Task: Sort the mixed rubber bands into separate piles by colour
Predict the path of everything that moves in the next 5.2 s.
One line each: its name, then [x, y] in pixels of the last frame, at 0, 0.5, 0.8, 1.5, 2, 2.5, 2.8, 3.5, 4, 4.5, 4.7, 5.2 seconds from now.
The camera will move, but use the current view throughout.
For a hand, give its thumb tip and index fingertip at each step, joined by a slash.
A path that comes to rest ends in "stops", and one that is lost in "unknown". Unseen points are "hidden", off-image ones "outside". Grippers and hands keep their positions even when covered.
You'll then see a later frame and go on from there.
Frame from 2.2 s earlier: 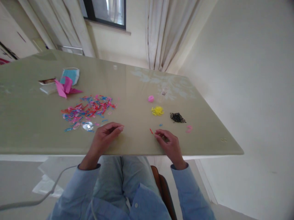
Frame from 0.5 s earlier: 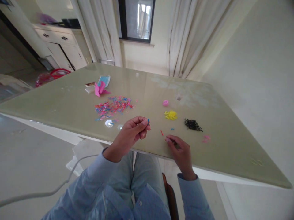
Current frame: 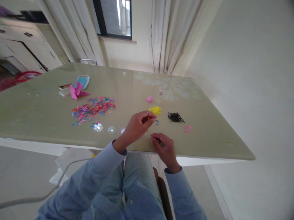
blue rubber band: hidden hidden hidden hidden hidden hidden hidden hidden hidden [101, 108] [111, 111] [152, 127]
left hand: [156, 119]/[156, 119] [156, 123]/[158, 124] [155, 121]/[156, 124] [153, 119]/[154, 120] [158, 120]/[160, 121] [156, 119]/[159, 119] [148, 121]/[150, 121] [122, 131]/[125, 130] [121, 134]/[126, 131] [120, 131]/[124, 131] [119, 131]/[122, 132] [120, 130]/[122, 130]
right hand: [153, 138]/[150, 137] [153, 138]/[149, 137] [153, 138]/[149, 138] [156, 138]/[155, 135] [163, 123]/[160, 125] [164, 121]/[161, 121] [164, 121]/[163, 121] [109, 117]/[106, 117] [105, 114]/[104, 117] [100, 111]/[105, 114] [109, 113]/[114, 115] [152, 129]/[152, 131]

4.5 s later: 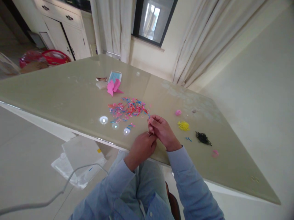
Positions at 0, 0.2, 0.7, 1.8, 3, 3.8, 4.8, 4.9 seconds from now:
blue rubber band: [149, 116] [168, 124] [199, 149] [192, 140] hidden hidden hidden hidden
blue rubber band: hidden hidden hidden hidden hidden [166, 136] [191, 136] [189, 136]
left hand: [154, 140]/[156, 141] [154, 140]/[155, 142] [155, 139]/[155, 139] [155, 138]/[155, 138] [126, 125]/[127, 128] [167, 136]/[163, 135] [190, 133]/[189, 135] [188, 134]/[187, 136]
right hand: [150, 119]/[150, 122] [168, 126]/[166, 128] [201, 151]/[199, 153] [195, 142]/[191, 141] [169, 151]/[166, 149] [169, 150]/[165, 149] [167, 150]/[165, 150] [167, 150]/[165, 151]

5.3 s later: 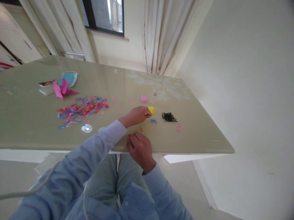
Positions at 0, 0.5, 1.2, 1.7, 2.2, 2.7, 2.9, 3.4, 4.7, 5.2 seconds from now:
blue rubber band: hidden hidden hidden [71, 122] [86, 122] [145, 125] [155, 122] [156, 121] hidden hidden
pink rubber band: hidden hidden hidden hidden [88, 123] [88, 123] [88, 123] [88, 123] [88, 120] [104, 123]
left hand: [150, 117]/[151, 117] [109, 137]/[112, 137] [112, 140]/[114, 137] [110, 138]/[113, 138] [110, 137]/[113, 136] [109, 135]/[111, 134] [109, 134]/[111, 133] [109, 134]/[109, 132] [86, 119]/[88, 122] [103, 123]/[107, 125]
right hand: [129, 139]/[128, 141] [125, 136]/[123, 137] [84, 123]/[86, 125] [68, 119]/[74, 122] [79, 118]/[89, 120] [142, 122]/[145, 124] [155, 121]/[157, 124] [158, 119]/[157, 121] [155, 128]/[155, 128] [155, 128]/[155, 129]

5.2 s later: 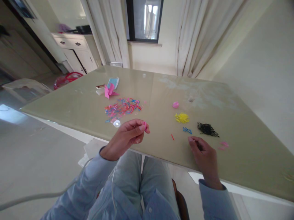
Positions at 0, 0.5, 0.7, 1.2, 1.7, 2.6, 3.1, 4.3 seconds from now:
pink rubber band: [146, 126] [192, 130] [223, 136] [226, 144] [227, 145] [227, 145] hidden hidden
left hand: [145, 126]/[146, 127] [193, 131]/[191, 132] [217, 136]/[218, 139] [220, 140]/[218, 143] [218, 142]/[215, 144] [180, 135]/[181, 135] [149, 136]/[151, 137] [149, 141]/[154, 137]
right hand: [190, 139]/[189, 139] [188, 141]/[183, 140] [184, 148]/[179, 147] [181, 150]/[181, 156] [180, 150]/[180, 156] [185, 147]/[180, 146] [177, 146]/[175, 145] [126, 115]/[125, 112]

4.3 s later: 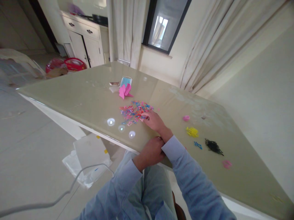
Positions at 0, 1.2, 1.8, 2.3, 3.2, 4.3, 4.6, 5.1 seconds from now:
red rubber band: hidden [141, 115] [187, 131] [194, 140] [190, 143] stops
left hand: [166, 151]/[170, 148] [165, 150]/[168, 148] [168, 148]/[171, 150] [168, 147]/[170, 149] [168, 147]/[170, 148] [168, 143]/[169, 145] [140, 125]/[140, 123] [129, 124]/[128, 124]
right hand: [142, 119]/[141, 116] [143, 115]/[141, 118] [188, 134]/[185, 134] [196, 143]/[194, 143] [190, 148]/[188, 147] [186, 153]/[183, 153] stops

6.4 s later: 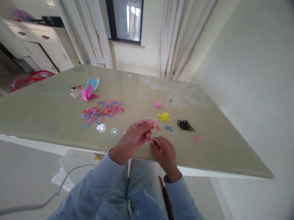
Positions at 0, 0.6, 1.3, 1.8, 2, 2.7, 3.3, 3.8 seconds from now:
light pink rubber band: [155, 123] [200, 136] [198, 138] stops
pale pink rubber band: hidden hidden hidden hidden hidden [118, 113] [117, 117] [163, 134]
left hand: [156, 122]/[155, 126] [198, 135]/[196, 138] [195, 130]/[192, 131] [134, 136]/[135, 138] [122, 140]/[124, 141] [118, 136]/[121, 139] [118, 134]/[120, 138] [119, 134]/[121, 137]
right hand: [152, 141]/[150, 142] [154, 143]/[151, 139] [154, 145]/[151, 145] [153, 138]/[151, 140] [142, 129]/[141, 130] [119, 114]/[118, 117] [115, 118]/[121, 121] [162, 134]/[164, 136]

